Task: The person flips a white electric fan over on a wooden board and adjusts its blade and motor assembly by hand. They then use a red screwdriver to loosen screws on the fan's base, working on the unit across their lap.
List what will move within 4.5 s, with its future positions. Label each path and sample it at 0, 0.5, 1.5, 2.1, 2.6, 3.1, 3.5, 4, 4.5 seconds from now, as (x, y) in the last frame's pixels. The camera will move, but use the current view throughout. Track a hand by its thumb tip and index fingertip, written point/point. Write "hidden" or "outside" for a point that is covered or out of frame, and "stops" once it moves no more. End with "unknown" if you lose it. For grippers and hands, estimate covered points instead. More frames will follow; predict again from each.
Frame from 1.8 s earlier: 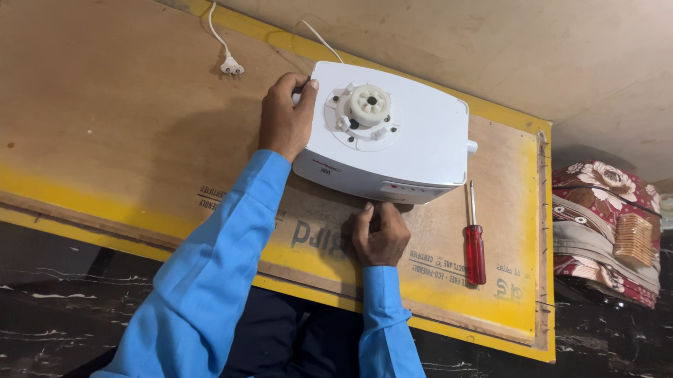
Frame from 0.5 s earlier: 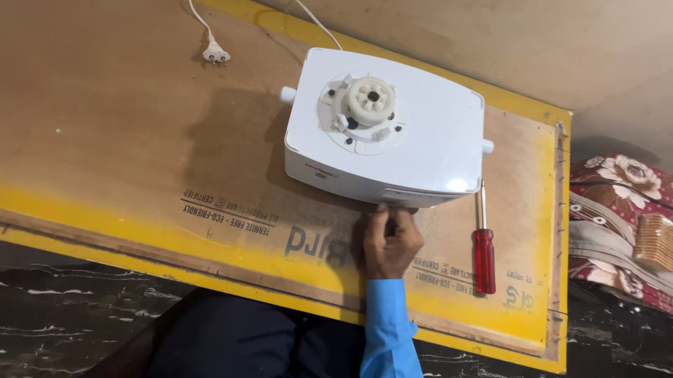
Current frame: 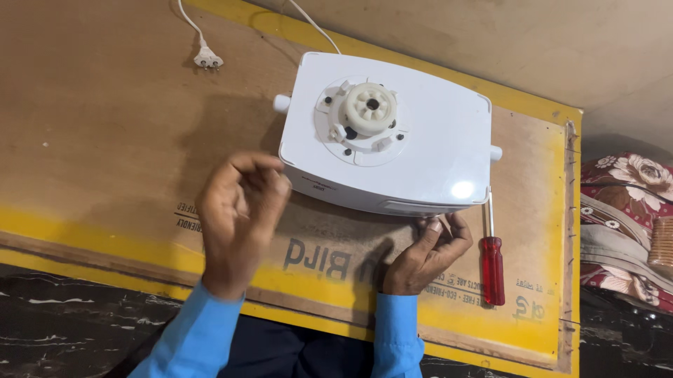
white appliance motor base: (385, 133) (388, 134) (381, 175) (377, 189) (379, 180) (380, 168) (381, 164) (382, 155) (384, 149)
left hand: (286, 189)/(282, 178) (277, 149)/(294, 118) (269, 197)/(284, 153) (257, 197)/(289, 154) (275, 162)/(269, 123) (280, 114)/(286, 102) (282, 107)/(286, 98) (292, 88)/(294, 85) (296, 78)/(295, 80)
right hand: (439, 225)/(450, 214) (442, 217)/(457, 196) (440, 251)/(460, 224) (446, 258)/(467, 232) (450, 229)/(450, 214) (447, 201)/(454, 177) (445, 198)/(455, 177) (453, 185)/(451, 174) (454, 177)/(449, 176)

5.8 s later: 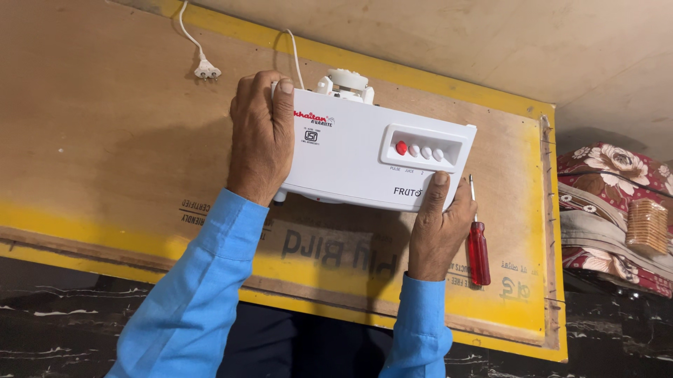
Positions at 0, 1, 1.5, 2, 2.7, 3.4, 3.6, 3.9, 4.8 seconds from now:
white appliance motor base: (370, 145) (370, 145) (370, 145) (369, 145) (367, 148) (365, 145) (369, 145) (373, 132) (375, 105)
left hand: (288, 82)/(286, 85) (287, 84)/(287, 87) (286, 84)/(287, 87) (287, 83)/(286, 87) (277, 111)/(271, 78) (301, 209)/(268, 70) (304, 198)/(280, 66) (308, 183)/(296, 56) (316, 135)/(300, 24)
right hand: (440, 175)/(427, 183) (455, 188)/(433, 196) (455, 189)/(432, 194) (457, 187)/(435, 193) (457, 187)/(441, 186) (460, 185)/(441, 202) (462, 185)/(443, 203) (458, 190)/(451, 186) (427, 179)/(451, 159)

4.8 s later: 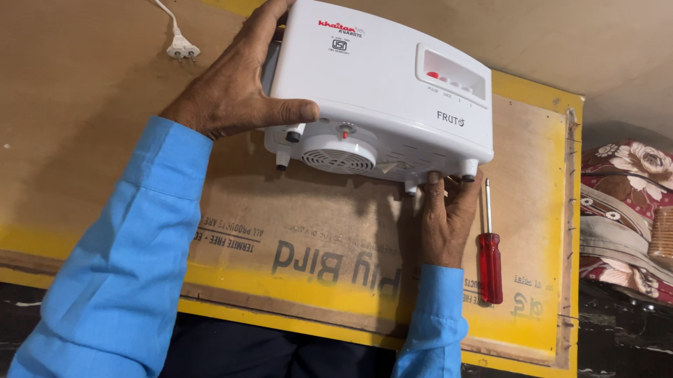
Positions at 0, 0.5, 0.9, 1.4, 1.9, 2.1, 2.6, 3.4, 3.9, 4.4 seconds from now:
white appliance motor base: (381, 92) (381, 94) (385, 98) (375, 138) (378, 195) (378, 203) (376, 198) (375, 198) (372, 209) (370, 204)
left hand: (312, 129)/outside (298, 152)/(266, 35) (312, 157)/(275, 44) (300, 188)/(273, 91) (302, 206)/(282, 141) (306, 198)/(290, 155) (308, 186)/(294, 155) (290, 188)/(249, 141) (324, 189)/(273, 121) (408, 186)/(406, 131)
right hand: (434, 175)/(462, 153) (424, 178)/(467, 154) (434, 177)/(460, 158) (434, 205)/(460, 182) (443, 244)/(468, 217) (448, 243)/(475, 214) (448, 229)/(471, 202) (467, 259)/(500, 247) (469, 258)/(495, 250) (483, 253)/(489, 256)

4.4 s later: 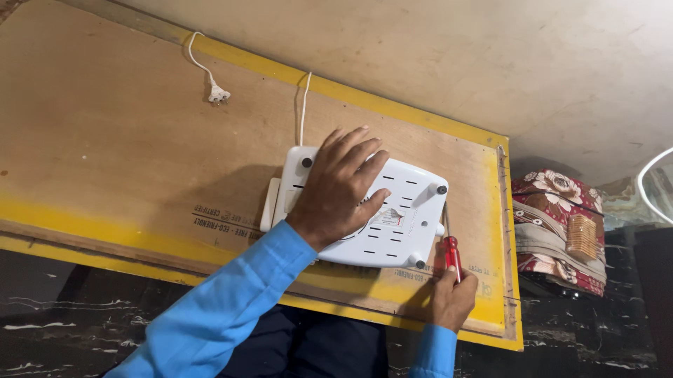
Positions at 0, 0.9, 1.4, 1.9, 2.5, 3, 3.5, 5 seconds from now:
white appliance motor base: (357, 208) (354, 196) (349, 194) (349, 192) (352, 193) (352, 191) stops
red-handled screwdriver: (451, 251) (509, 293) (483, 283) (468, 268) (459, 265) (461, 260) (460, 263) (458, 257)
left hand: (385, 194)/(382, 153) (382, 183)/(375, 152) (378, 180)/(372, 145) (377, 179)/(372, 142) (378, 181)/(374, 145) (376, 179)/(375, 144) (373, 177)/(375, 142) (372, 176)/(376, 141)
right hand: (452, 267)/(458, 270) (519, 284)/(532, 279) (472, 260)/(493, 250) (452, 245)/(467, 225) (455, 251)/(458, 231) (449, 232)/(466, 230) (453, 235)/(471, 219) (451, 228)/(471, 227)

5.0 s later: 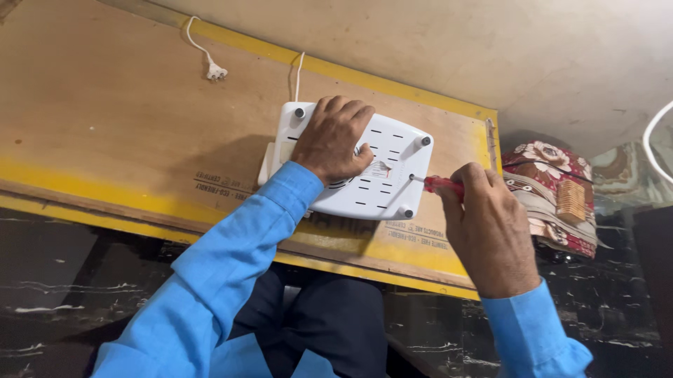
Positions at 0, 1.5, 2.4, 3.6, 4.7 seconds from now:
right hand: (440, 187)/(459, 186) (445, 191)/(451, 185) (445, 195)/(437, 187) (441, 196)/(436, 185) (439, 200)/(442, 174)

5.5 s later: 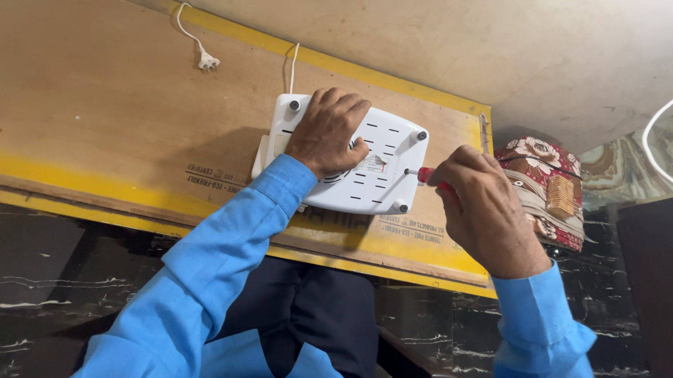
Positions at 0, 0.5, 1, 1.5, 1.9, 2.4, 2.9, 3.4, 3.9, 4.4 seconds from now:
red-handled screwdriver: (430, 176) (432, 183) (433, 183) (429, 183) (431, 182) (432, 181) (433, 183) (433, 182) (435, 183) (465, 195)
right hand: (440, 186)/(432, 181) (430, 185)/(458, 183) (427, 193)/(445, 172) (432, 194)/(438, 171) (431, 184)/(445, 182) (435, 180)/(455, 168) (436, 183)/(454, 170) (436, 186)/(453, 160) (435, 186)/(452, 161) (463, 201)/(481, 175)

